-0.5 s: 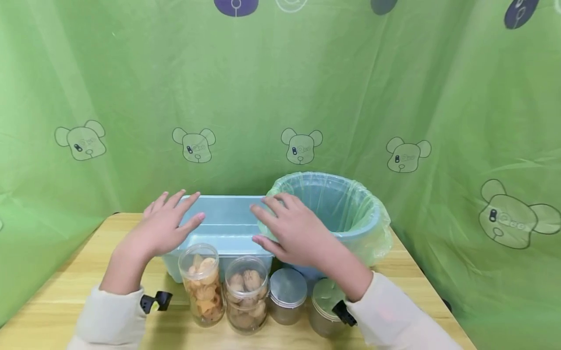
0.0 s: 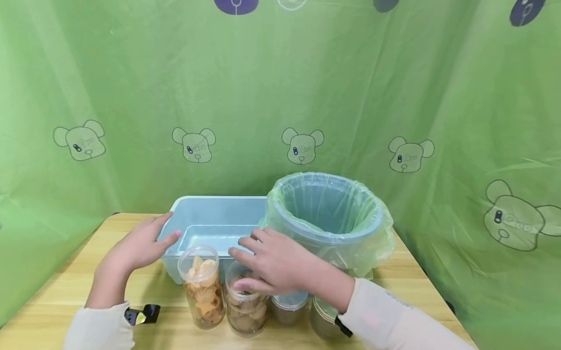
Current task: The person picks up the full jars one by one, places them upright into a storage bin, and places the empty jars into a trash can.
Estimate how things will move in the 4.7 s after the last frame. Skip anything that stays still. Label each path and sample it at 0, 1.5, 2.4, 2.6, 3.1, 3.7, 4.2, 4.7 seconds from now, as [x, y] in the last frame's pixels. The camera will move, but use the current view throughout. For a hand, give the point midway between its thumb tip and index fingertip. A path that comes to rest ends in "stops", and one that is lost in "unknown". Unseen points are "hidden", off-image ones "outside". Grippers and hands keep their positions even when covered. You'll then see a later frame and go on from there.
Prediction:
clear jar of round brown cookies: [247, 302] [245, 305] [241, 248] [236, 218] [236, 205] [238, 221] [238, 230] [237, 235]
left hand: [192, 220] [173, 232] stops
right hand: [247, 267] [241, 299] [236, 229] [231, 199] [227, 183] [232, 202] [234, 219] [233, 230]

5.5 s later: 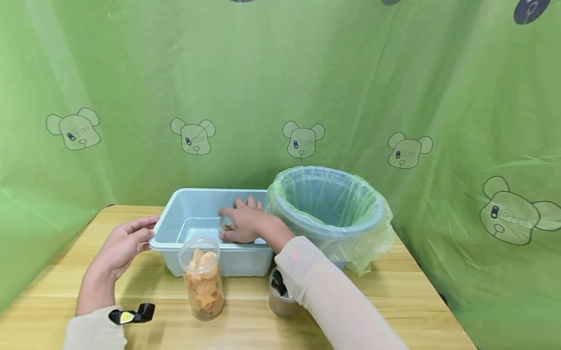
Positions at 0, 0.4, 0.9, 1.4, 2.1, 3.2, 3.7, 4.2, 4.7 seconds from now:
tall clear jar of orange crackers: [202, 280] [202, 280] [202, 280] [202, 280] [204, 285] [202, 285] [197, 284] [182, 270] [169, 233]
right hand: [233, 224] [234, 224] [227, 225] [204, 248] [193, 271] [198, 278] [192, 278] [173, 265] [150, 223]

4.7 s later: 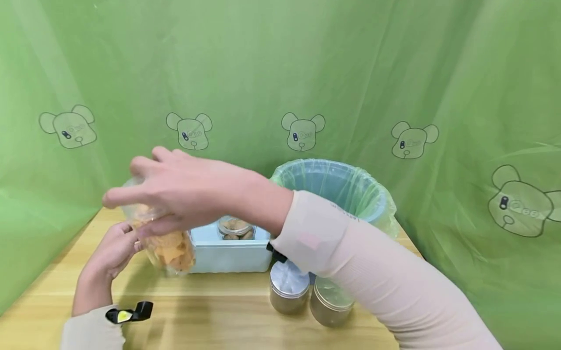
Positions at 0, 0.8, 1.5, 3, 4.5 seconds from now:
tall clear jar of orange crackers: [163, 232] [187, 200] [195, 217] [192, 227] [198, 222]
right hand: [142, 222] [174, 182] [186, 204] [193, 221] [196, 207]

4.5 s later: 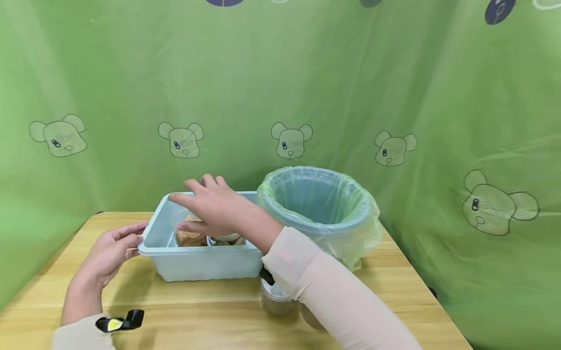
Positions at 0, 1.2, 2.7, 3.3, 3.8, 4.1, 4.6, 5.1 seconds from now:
left hand: [162, 229] [163, 230] [163, 229] [158, 220] [190, 203] [227, 207] [268, 238] [298, 279]
right hand: [189, 212] [285, 197] [379, 186] [378, 193] stops

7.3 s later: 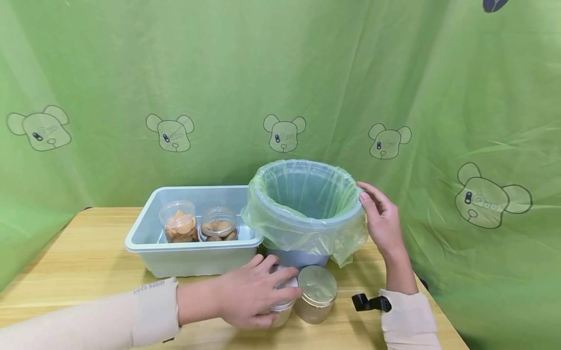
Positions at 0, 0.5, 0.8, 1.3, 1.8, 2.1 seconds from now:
empty clear jar with silver lid: [278, 298] [278, 297] [273, 284] [253, 245] [236, 194] [245, 168]
left hand: [303, 301] [303, 296] [298, 284] [282, 239] [270, 182] [276, 161]

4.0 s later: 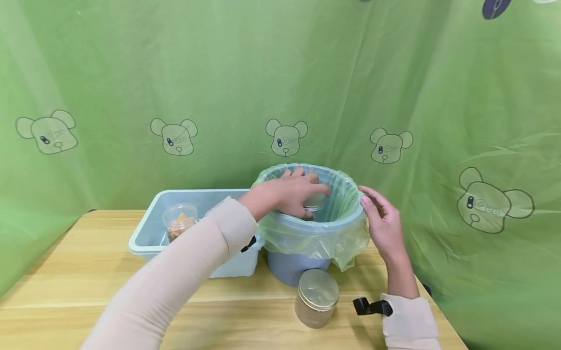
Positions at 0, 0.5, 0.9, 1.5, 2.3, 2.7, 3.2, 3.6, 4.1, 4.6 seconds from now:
empty clear jar with pale gold lid: [316, 298] [316, 298] [316, 298] [316, 298] [316, 298] [316, 298] [319, 302] [320, 303] [323, 312] [330, 311]
left hand: [335, 206] [339, 199] [341, 197] [350, 230] [356, 293] [351, 305] [346, 309] [344, 312] [348, 321] [356, 320]

